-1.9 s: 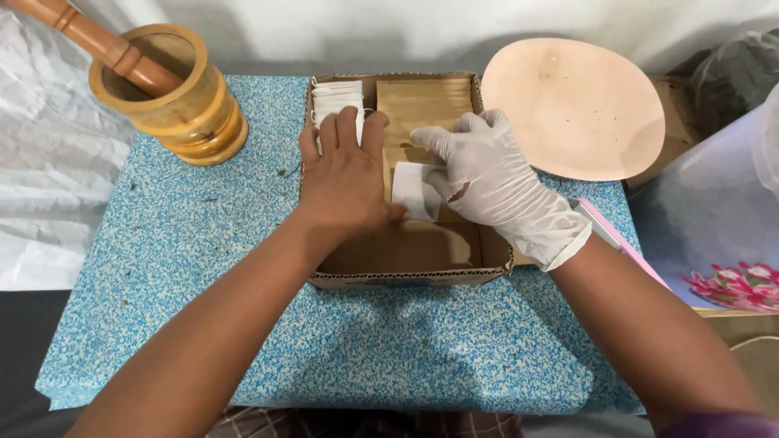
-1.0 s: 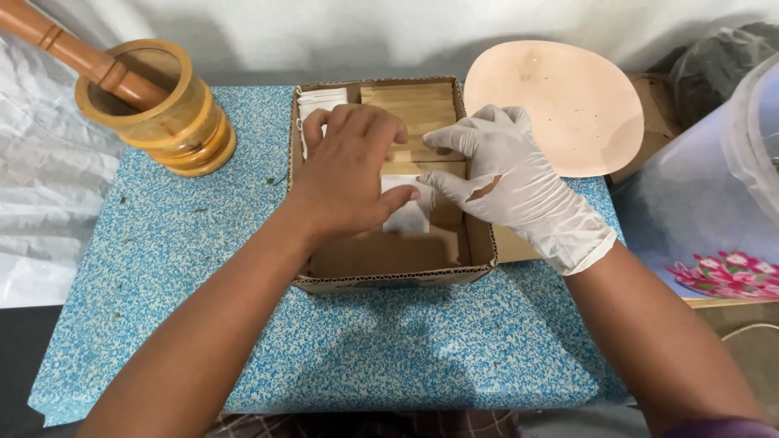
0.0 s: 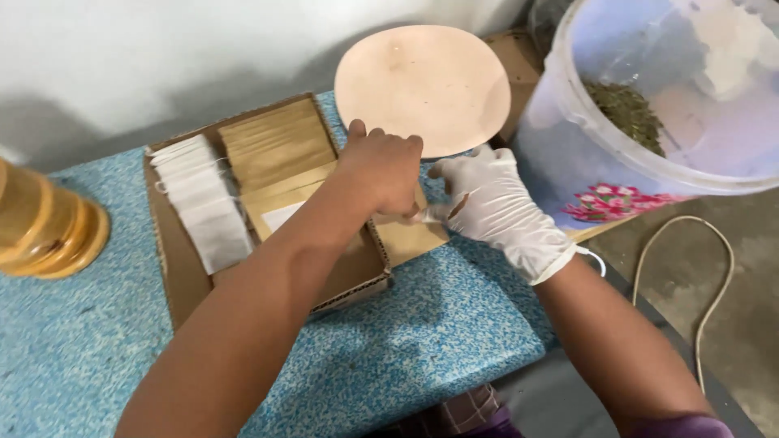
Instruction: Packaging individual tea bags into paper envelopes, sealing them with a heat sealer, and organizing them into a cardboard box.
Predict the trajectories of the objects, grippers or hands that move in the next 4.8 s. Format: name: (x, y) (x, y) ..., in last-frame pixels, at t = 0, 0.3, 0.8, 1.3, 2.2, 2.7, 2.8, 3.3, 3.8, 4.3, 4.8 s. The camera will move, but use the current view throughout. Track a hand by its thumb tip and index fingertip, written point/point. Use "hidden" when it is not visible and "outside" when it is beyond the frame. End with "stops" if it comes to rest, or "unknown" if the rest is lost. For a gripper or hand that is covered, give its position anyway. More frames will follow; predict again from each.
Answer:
brown paper envelope: (407, 227) (407, 227) (404, 216) (431, 177) (420, 148) (264, 147) (229, 162) (172, 197) (211, 212) (221, 209) (213, 208)
left hand: (414, 216)/(409, 160) (418, 237)/(407, 164) (394, 162)/(401, 166) (424, 145)/(427, 126) (413, 169)/(382, 102) (332, 195)/(183, 94) (305, 196)/(142, 115) (142, 191)/(126, 174) (257, 251)/(166, 155) (276, 239)/(192, 160) (272, 238)/(227, 181)
right hand: (426, 214)/(432, 179) (424, 217)/(433, 187) (414, 224)/(430, 183) (443, 176)/(449, 153) (441, 153)/(450, 122) (301, 157)/(305, 141) (276, 166)/(279, 151) (229, 199)/(223, 127) (251, 181)/(234, 131) (247, 197)/(233, 149) (243, 196)/(235, 149)

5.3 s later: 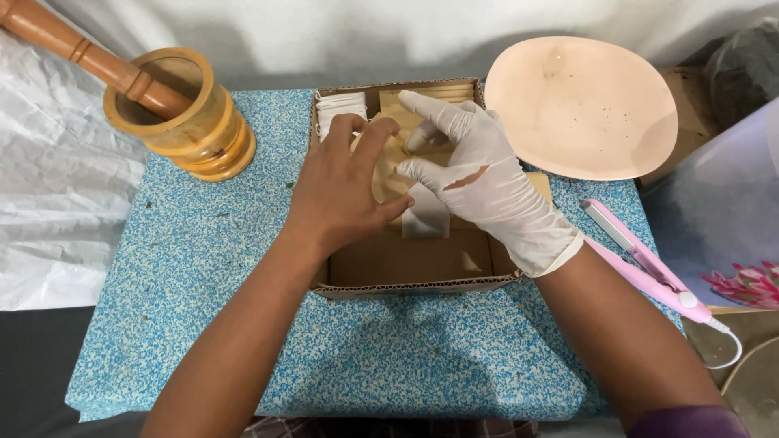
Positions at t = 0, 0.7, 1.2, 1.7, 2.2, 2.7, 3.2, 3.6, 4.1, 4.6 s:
brown paper envelope: (389, 164) (389, 169) (398, 157) (410, 157) (398, 170) (397, 171) (396, 168) (395, 167) (393, 161) (392, 167)
left hand: (409, 202)/(392, 131) (404, 203)/(399, 132) (403, 217)/(380, 104) (399, 217)/(386, 115) (398, 220)/(392, 127) (395, 216)/(393, 128) (402, 214)/(384, 127) (407, 208)/(371, 124) (413, 211)/(373, 124) (407, 212)/(378, 132)
right hand: (407, 164)/(401, 96) (409, 179)/(407, 87) (426, 147)/(432, 72) (431, 137)/(444, 76) (434, 158)/(414, 75) (443, 175)/(406, 86) (431, 155)/(402, 93) (422, 153)/(400, 100) (419, 175)/(397, 107) (410, 179)/(399, 93)

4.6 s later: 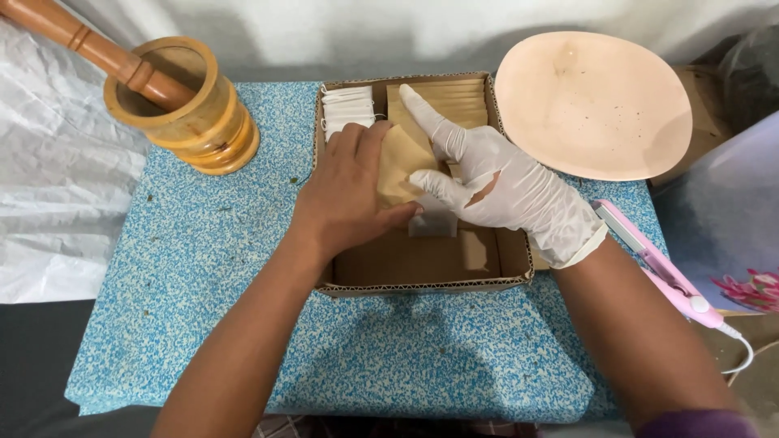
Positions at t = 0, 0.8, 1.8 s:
left hand: (416, 210)/(387, 128) (423, 205)/(381, 103) (430, 218)/(391, 131)
right hand: (421, 177)/(411, 87) (412, 166)/(401, 91) (436, 171)/(413, 74)

